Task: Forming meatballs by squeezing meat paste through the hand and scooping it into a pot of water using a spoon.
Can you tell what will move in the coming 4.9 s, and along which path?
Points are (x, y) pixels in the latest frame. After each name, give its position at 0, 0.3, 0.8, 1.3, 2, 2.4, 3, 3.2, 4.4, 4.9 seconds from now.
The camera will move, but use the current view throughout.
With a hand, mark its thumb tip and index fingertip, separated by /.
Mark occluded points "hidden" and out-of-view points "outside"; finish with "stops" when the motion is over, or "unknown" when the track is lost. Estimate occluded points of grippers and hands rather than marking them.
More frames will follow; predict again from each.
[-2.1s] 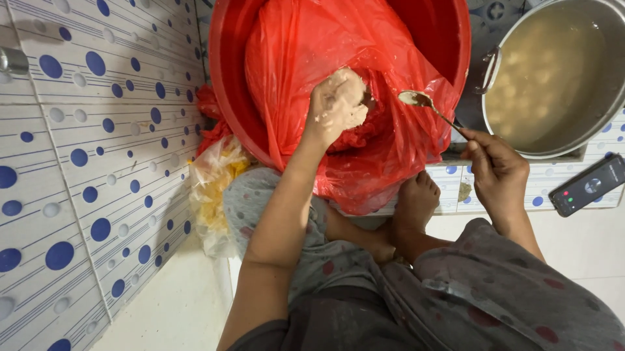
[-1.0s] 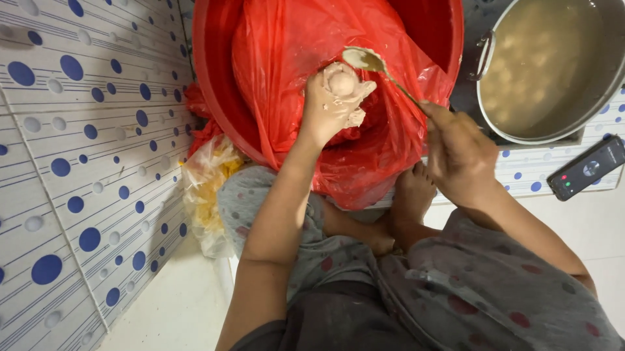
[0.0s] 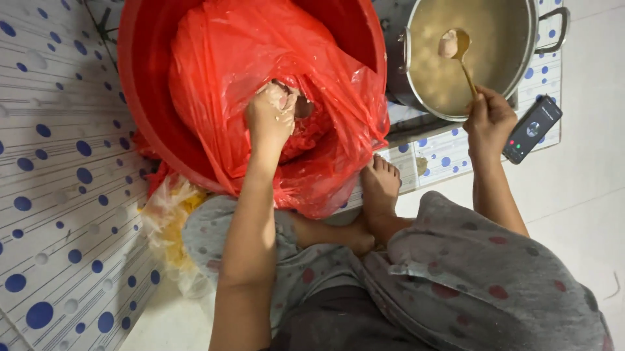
gold metal spoon: (463, 65) (472, 49) (327, 132) (334, 125) (349, 120) (350, 122) (351, 121) (351, 121) (312, 103) (407, 79)
handful of pale meat paste: (277, 99) (277, 99) (287, 105) (264, 97) (278, 97) (275, 99) (271, 100) (273, 95) (286, 108) (284, 101)
pale round meatball: hidden hidden hidden hidden hidden (275, 95) (269, 97) (272, 97) (284, 100) (387, 61)
left hand: (294, 97)/(289, 101) (296, 97)/(288, 103) (307, 100)/(292, 83) (268, 75)/(262, 76) (295, 92)/(289, 83) (308, 102)/(286, 100) (306, 104)/(283, 94) (296, 98)/(287, 90) (308, 103)/(299, 96) (298, 101)/(296, 98)
right hand: (482, 95)/(477, 87) (486, 87)/(481, 75) (358, 137)/(353, 141) (370, 140)/(362, 136) (388, 139)/(380, 138) (388, 141)/(380, 140) (388, 139)/(380, 138) (387, 139)/(379, 138) (355, 134)/(347, 122) (439, 107)/(435, 106)

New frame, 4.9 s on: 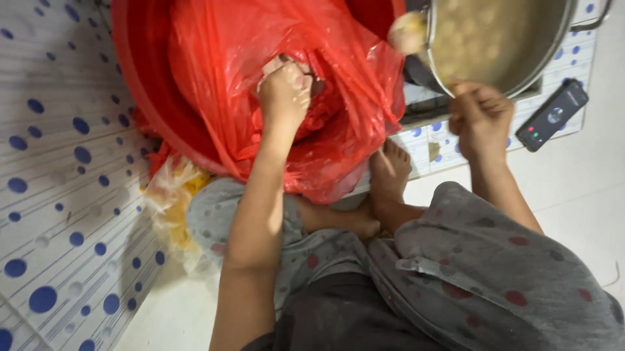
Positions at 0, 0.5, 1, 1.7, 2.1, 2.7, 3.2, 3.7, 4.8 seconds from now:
gold metal spoon: (427, 57) (525, 13) (344, 112) (363, 89) (353, 94) (360, 90) (365, 76) (323, 71) outside
handful of pale meat paste: (291, 78) (288, 77) (299, 71) (280, 71) (287, 77) (289, 76) (286, 73) (292, 80) (283, 72)
left hand: (306, 78)/(304, 75) (306, 70)/(292, 87) (334, 81)/(333, 73) (283, 61)/(266, 84) (317, 82)/(303, 81) (317, 78)/(310, 71) (293, 67)/(300, 62) (319, 78)/(311, 74) (302, 64)/(288, 77)
right hand: (460, 88)/(456, 87) (531, 34)/(526, 21) (378, 115)/(367, 114) (401, 118)/(386, 114) (394, 120)/(378, 116) (397, 117)/(382, 111) (403, 113)/(394, 100) (376, 113)/(366, 92) (539, 53)/(528, 44)

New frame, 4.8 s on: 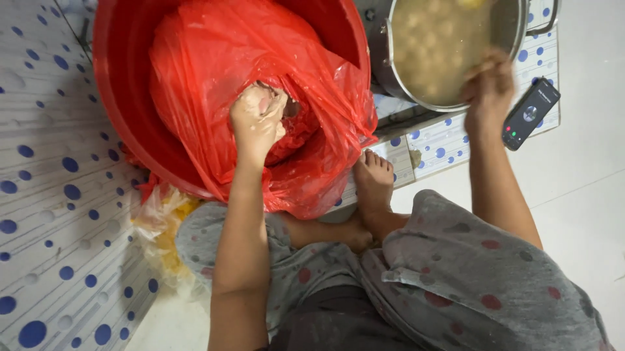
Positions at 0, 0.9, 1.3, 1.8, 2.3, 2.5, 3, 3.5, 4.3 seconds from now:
gold metal spoon: (478, 15) (319, 100) (316, 105) (323, 97) (319, 95) (314, 99) (317, 83) (319, 72) (297, 100)
handful of pale meat paste: (262, 101) (242, 89) (233, 85) (244, 97) (243, 99) (235, 109) (248, 111) (264, 98) (277, 96)
pale round meatball: hidden hidden (229, 84) (241, 96) (231, 108) (227, 113) hidden hidden (278, 94)
left hand: (279, 93)/(267, 106) (235, 71)/(232, 70) (263, 75)/(244, 78) (271, 85)/(256, 86) (278, 85)/(262, 74) (267, 97)/(255, 96) (261, 98)/(252, 96) (285, 88)/(267, 75) (290, 96)/(284, 91)
right hand: (498, 62)/(488, 55) (344, 101)/(341, 103) (348, 107)/(341, 106) (360, 109)/(351, 105) (354, 108)/(348, 108) (349, 114)/(343, 111) (352, 104)/(341, 101) (361, 101)/(350, 92) (337, 122)/(323, 116)

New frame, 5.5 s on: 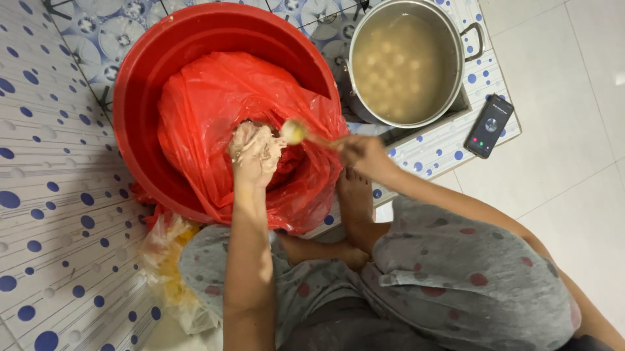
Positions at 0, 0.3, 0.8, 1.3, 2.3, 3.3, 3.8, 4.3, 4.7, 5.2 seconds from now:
gold metal spoon: (310, 137) (290, 155) (283, 159) (279, 157) (319, 131) (316, 133) (313, 135) (314, 134) (298, 126) (270, 141)
handful of pale meat paste: (256, 144) (256, 148) (242, 145) (253, 150) (243, 148) (239, 148) (238, 150) (242, 152) (242, 146) (252, 150)
pale round meatball: hidden hidden hidden hidden hidden hidden hidden (229, 159) (229, 155) (242, 151)
left hand: (264, 127)/(251, 138) (253, 121)/(244, 135) (245, 124)/(241, 130) (221, 129)/(243, 138) (269, 136)/(261, 152) (257, 141)/(254, 142) (260, 146)/(245, 155) (264, 146)/(254, 146) (272, 147)/(256, 135) (272, 142)/(266, 147)
right hand: (340, 151)/(336, 152) (317, 164)/(310, 165) (311, 173)/(302, 169) (328, 172)/(307, 160) (350, 150)/(341, 143) (348, 151)/(338, 144) (343, 153)/(335, 147) (342, 153)/(334, 145) (337, 147)/(325, 138) (317, 163)/(300, 149)

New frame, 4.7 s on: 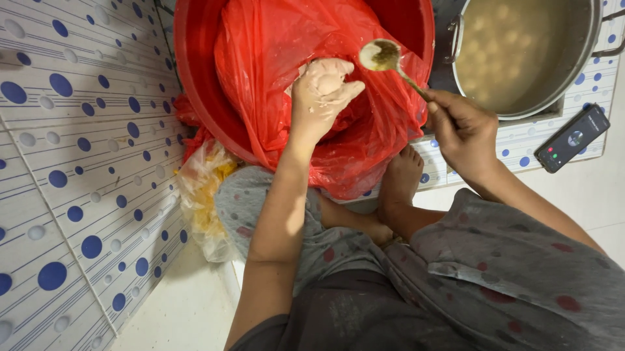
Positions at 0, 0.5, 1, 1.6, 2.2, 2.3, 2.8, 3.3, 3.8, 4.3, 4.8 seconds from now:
gold metal spoon: (398, 71) (365, 79) (458, 82) (461, 65) (369, 104) (361, 103) (353, 99) (418, 69) stops
handful of pale meat paste: (327, 78) (329, 87) (331, 87) (328, 76) (323, 86) (317, 89) (324, 98) (344, 97) stops
pale round meatball: (328, 81) (333, 83) (448, 62) (523, 75) (523, 75) (523, 75) hidden hidden hidden hidden hidden
left hand: (360, 88)/(347, 69) (354, 84)/(346, 87) (344, 88)/(342, 91) (352, 76)/(340, 78) (321, 57)/(333, 69) (294, 52)/(316, 66) (305, 66)/(324, 77) (368, 90)/(354, 101) (364, 91)/(358, 93) (359, 96)/(346, 105) (369, 95)/(348, 105)
right hand: (434, 108)/(426, 93) (408, 119)/(397, 98) (482, 111)/(476, 108) (489, 111)/(480, 107) (406, 119)/(396, 115) (409, 127)/(393, 115) (395, 121)/(378, 104) (449, 100)/(441, 91) stops

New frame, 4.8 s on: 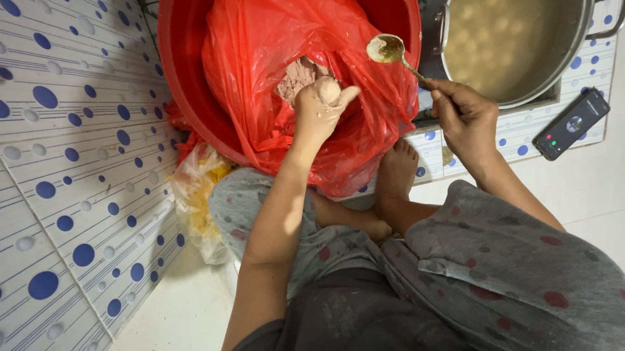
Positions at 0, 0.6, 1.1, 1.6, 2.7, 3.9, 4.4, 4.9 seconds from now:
gold metal spoon: (403, 62) (377, 67) (359, 89) (543, 49) (547, 42) (549, 31) (543, 22) (536, 31)
handful of pale meat paste: (327, 92) (325, 87) (322, 85) (323, 82) (283, 87) (279, 122) (257, 82) (284, 72)
pale round meatball: (329, 91) (327, 86) (334, 84) (528, 30) hidden hidden hidden hidden
left hand: (355, 92)/(335, 103) (354, 90)/(337, 87) (334, 76)/(336, 87) (339, 92)/(331, 79) (277, 80)/(277, 89) (283, 139)/(281, 111) (253, 84)/(265, 72) (288, 50)/(267, 56)
right hand: (438, 90)/(429, 82) (418, 101)/(408, 85) (396, 111)/(384, 108) (553, 84)/(549, 72) (564, 78)/(557, 67) (560, 67)/(554, 59) (560, 57)/(554, 52) (556, 64)/(548, 61)

